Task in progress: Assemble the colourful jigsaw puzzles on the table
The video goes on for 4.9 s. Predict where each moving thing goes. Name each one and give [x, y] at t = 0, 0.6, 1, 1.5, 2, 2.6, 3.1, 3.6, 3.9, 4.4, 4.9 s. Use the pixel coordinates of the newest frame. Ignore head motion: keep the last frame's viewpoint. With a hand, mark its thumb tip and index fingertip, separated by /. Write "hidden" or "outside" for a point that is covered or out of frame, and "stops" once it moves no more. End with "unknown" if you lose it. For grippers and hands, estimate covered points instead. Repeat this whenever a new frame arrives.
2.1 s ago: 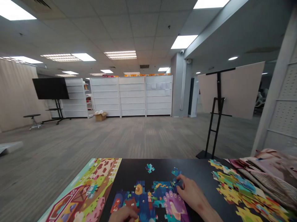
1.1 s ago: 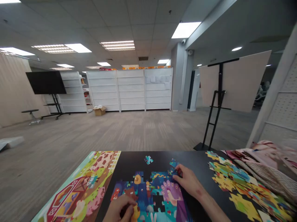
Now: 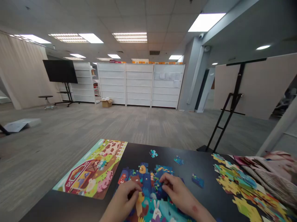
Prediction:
dark blue puzzle piece: [161, 184] [159, 187] [159, 188] [158, 188] [157, 191] [157, 193] [157, 193] [161, 177] [157, 173] [135, 163] [136, 163]
right hand: [165, 187]/[161, 186] [163, 186]/[157, 184] [163, 186]/[158, 181] [166, 188]/[158, 185] [171, 201]/[153, 184] [167, 209]/[150, 184] [163, 210]/[150, 188] [161, 180]/[163, 176] [157, 173]/[157, 169] [138, 164]/[136, 161] [141, 160]/[140, 158]

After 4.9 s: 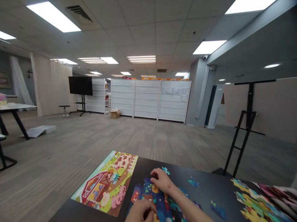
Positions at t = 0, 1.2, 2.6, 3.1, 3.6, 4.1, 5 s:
turquoise puzzle piece: [166, 171] [168, 174] [179, 209] [142, 180] [146, 175] [179, 210] [179, 207]
right hand: [154, 178]/[152, 176] [168, 180]/[165, 166] [182, 212]/[179, 204] [140, 176]/[140, 175] [146, 172]/[145, 170] [181, 210]/[178, 205] [179, 202]/[173, 192]

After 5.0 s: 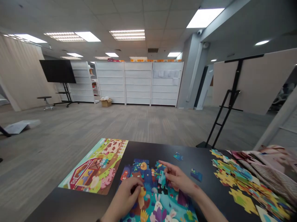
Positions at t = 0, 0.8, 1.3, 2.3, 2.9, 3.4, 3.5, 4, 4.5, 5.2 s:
turquoise puzzle piece: [162, 178] [164, 186] [163, 184] [163, 188] [162, 182] [162, 182] [162, 182] [162, 182] [162, 182] hidden
navy puzzle piece with green detail: [196, 175] [196, 175] [196, 175] [196, 175] [197, 176] [178, 161] [177, 165] [180, 168] [180, 168] [172, 169]
right hand: [163, 174]/[159, 167] [164, 181]/[166, 176] [165, 180]/[164, 179] [161, 186]/[163, 188] [198, 178]/[199, 175] [179, 163]/[173, 158] [178, 166]/[173, 163] [179, 170]/[175, 167] [178, 169]/[178, 169] [175, 152]/[177, 151]

